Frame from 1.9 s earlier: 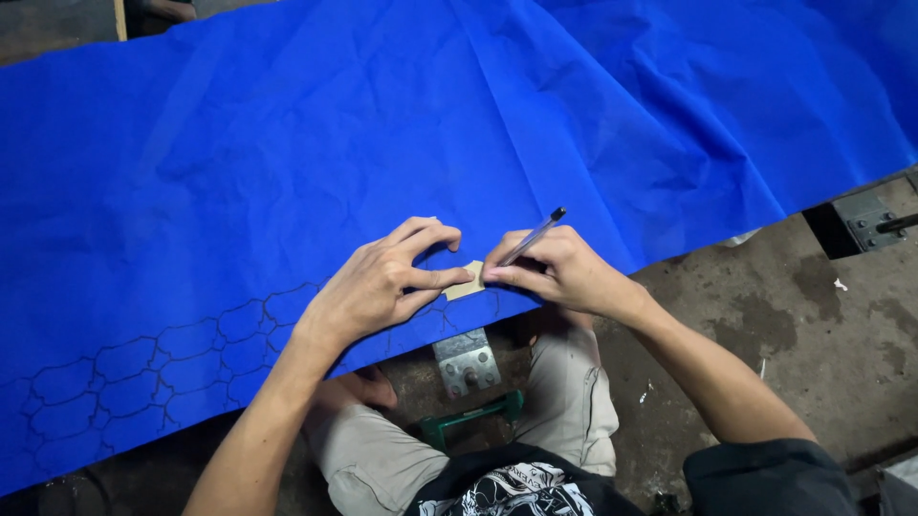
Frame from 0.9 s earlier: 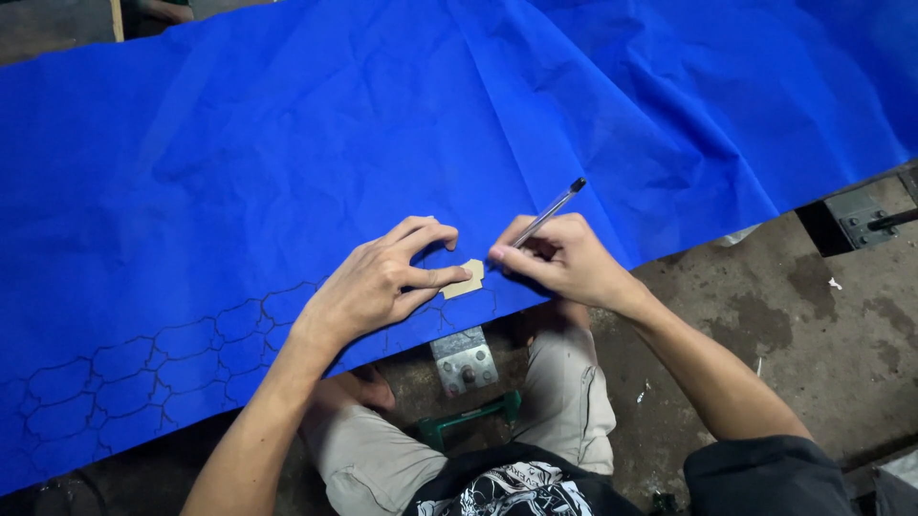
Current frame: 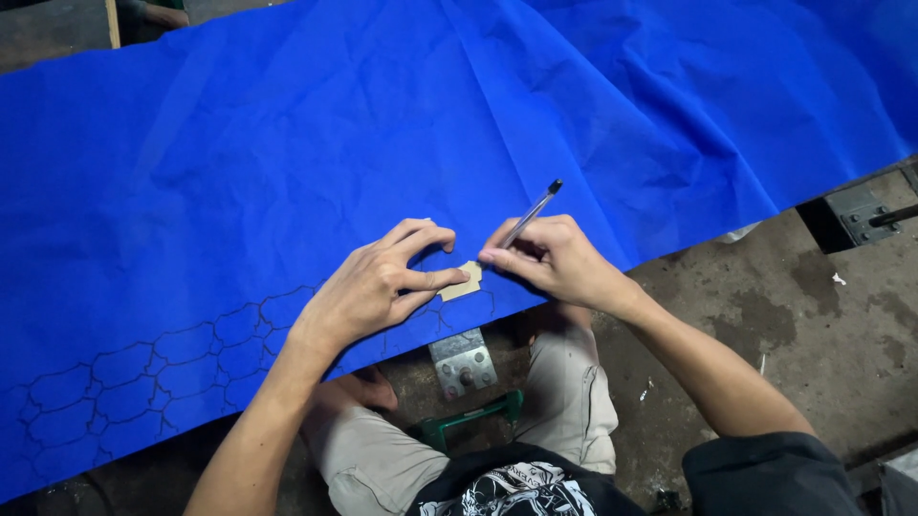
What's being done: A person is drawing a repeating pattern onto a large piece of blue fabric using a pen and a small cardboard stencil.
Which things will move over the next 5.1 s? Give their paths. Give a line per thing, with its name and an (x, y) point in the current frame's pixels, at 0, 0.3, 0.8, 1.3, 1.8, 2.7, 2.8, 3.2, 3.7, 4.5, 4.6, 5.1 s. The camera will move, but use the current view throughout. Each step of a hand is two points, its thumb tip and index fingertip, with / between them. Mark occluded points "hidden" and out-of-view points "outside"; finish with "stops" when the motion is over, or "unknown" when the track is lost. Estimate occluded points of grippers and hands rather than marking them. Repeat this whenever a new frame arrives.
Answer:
right hand: (485, 257)/(482, 257) (484, 256)/(481, 256) (484, 256)/(481, 256) (483, 258)/(480, 258) (482, 251)/(480, 253) (485, 252)/(482, 254) (484, 255)/(482, 257) (483, 252)/(480, 254) (481, 251)/(479, 256) (481, 256)/(478, 258) (483, 253)/(481, 258) (478, 239)/(474, 244)

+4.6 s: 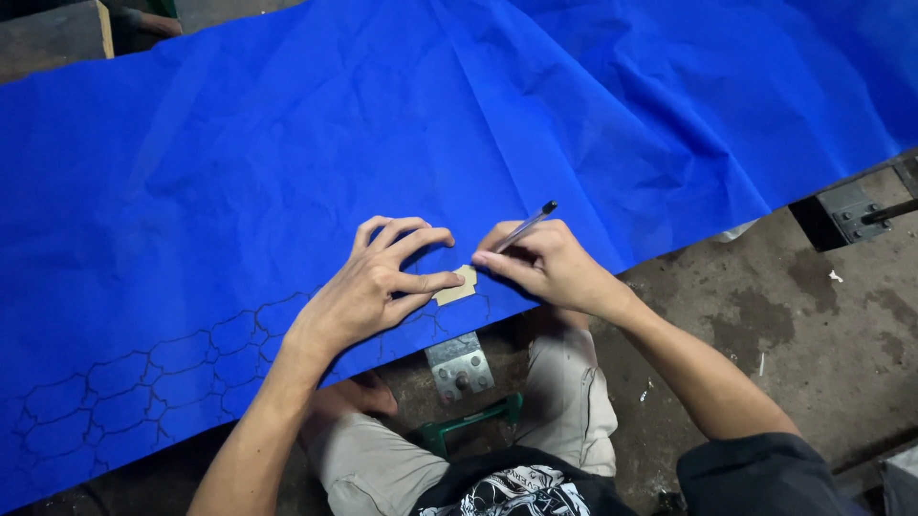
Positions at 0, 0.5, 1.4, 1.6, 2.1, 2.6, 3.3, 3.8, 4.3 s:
clear ballpoint pen with black end: (515, 235) (510, 219) (507, 220) (509, 229) (505, 224) stops

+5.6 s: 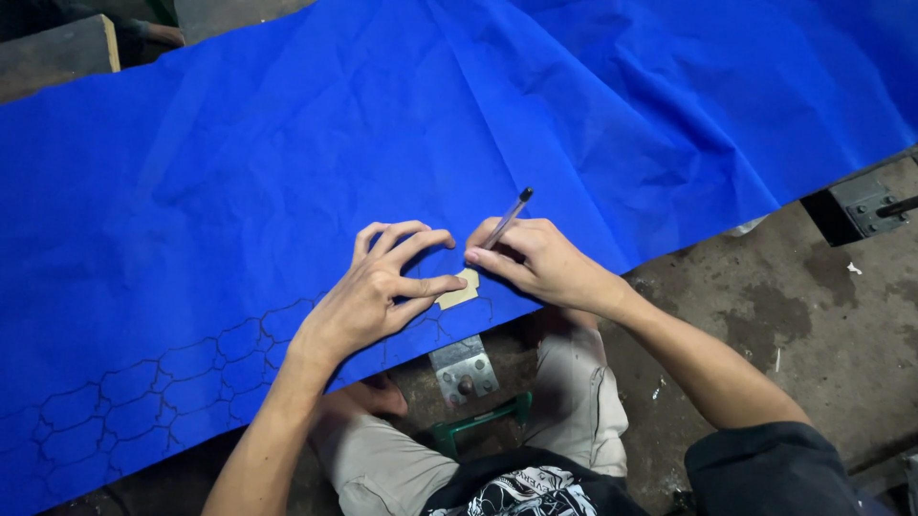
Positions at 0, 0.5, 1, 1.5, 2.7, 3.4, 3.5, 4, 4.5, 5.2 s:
clear ballpoint pen with black end: (501, 228) (497, 223) (498, 225) (522, 248) (513, 278) (513, 277) (514, 277) (515, 276) (516, 276) (503, 217)
left hand: (440, 295)/(460, 292) (441, 295)/(461, 292) (440, 296)/(459, 290) (437, 299)/(458, 292) (443, 285)/(444, 283) (451, 291)/(434, 282) (450, 292)/(433, 284) (451, 292)/(435, 294) stops
right hand: (465, 252)/(460, 251) (466, 250)/(461, 250) (461, 251)/(456, 251) (468, 240)/(458, 250) (466, 276)/(470, 273) (466, 275)/(470, 274) (467, 274)/(471, 273) (468, 273)/(474, 272) (467, 273)/(475, 273) (446, 234)/(434, 243)

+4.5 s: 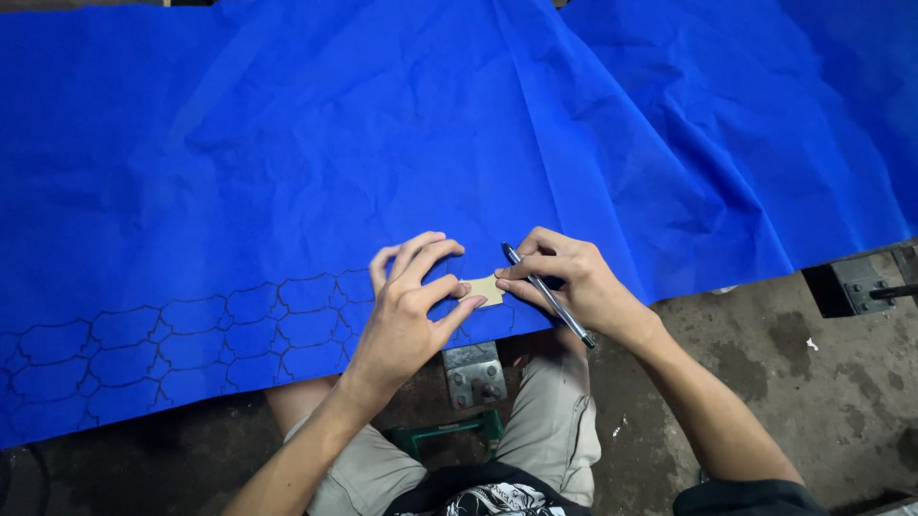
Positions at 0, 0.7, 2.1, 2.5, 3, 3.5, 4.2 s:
clear ballpoint pen with black end: (548, 294) (552, 234) (533, 257) stops
right hand: (499, 282)/(507, 284) (493, 240)/(477, 247) (479, 274)/(486, 274) (478, 273)/(489, 274) stops

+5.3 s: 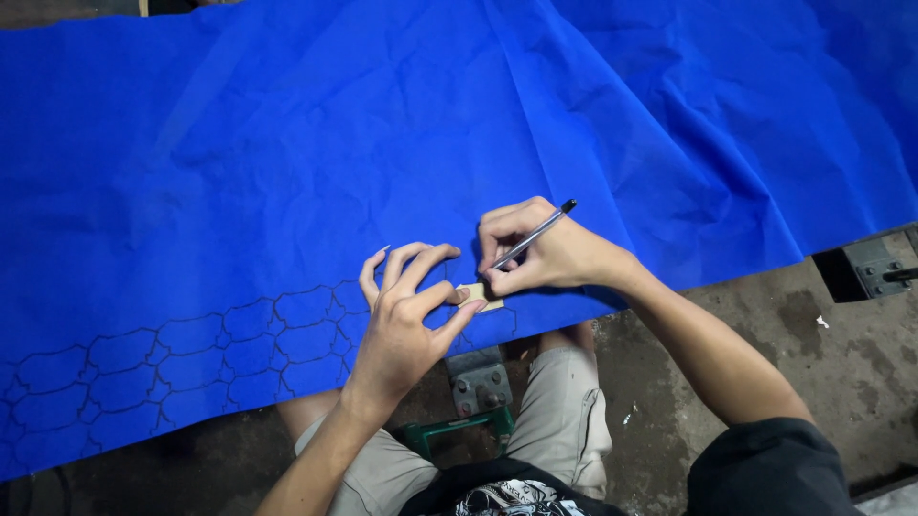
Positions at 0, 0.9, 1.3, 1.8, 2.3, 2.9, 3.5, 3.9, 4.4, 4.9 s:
clear ballpoint pen with black end: (529, 239) (539, 236) (538, 235) (536, 233) (535, 232) (519, 238) (520, 238) (504, 224) (510, 221) (546, 269)

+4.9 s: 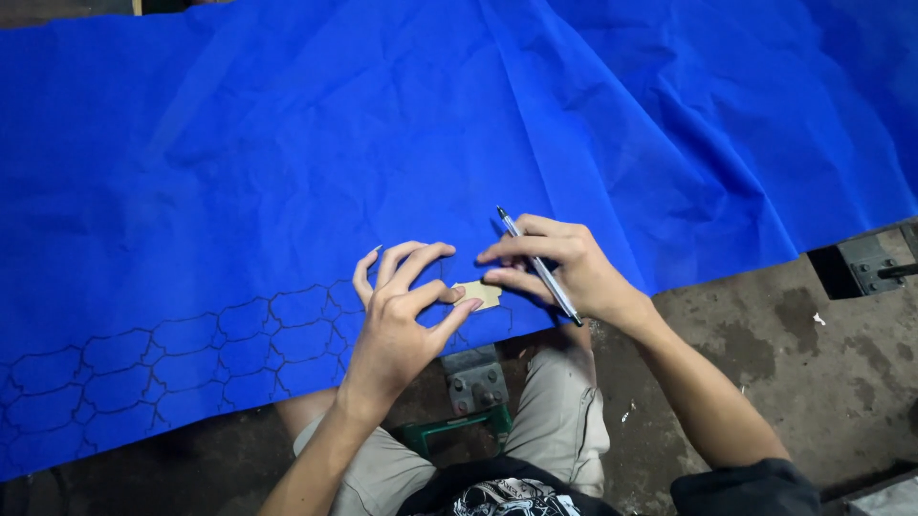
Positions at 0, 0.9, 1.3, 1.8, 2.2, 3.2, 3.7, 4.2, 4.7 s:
clear ballpoint pen with black end: (539, 265) (536, 266) (535, 266) (532, 268) (509, 227) (485, 221) (474, 223) stops
left hand: (476, 300)/(461, 302) (476, 296)/(463, 298) (473, 310)/(460, 301) stops
right hand: (485, 274)/(481, 260) (488, 281)/(492, 276) (487, 282)/(491, 277) (484, 286)/(485, 279) (464, 228)/(428, 220) (453, 258)/(454, 258) (447, 268)/(451, 267) stops

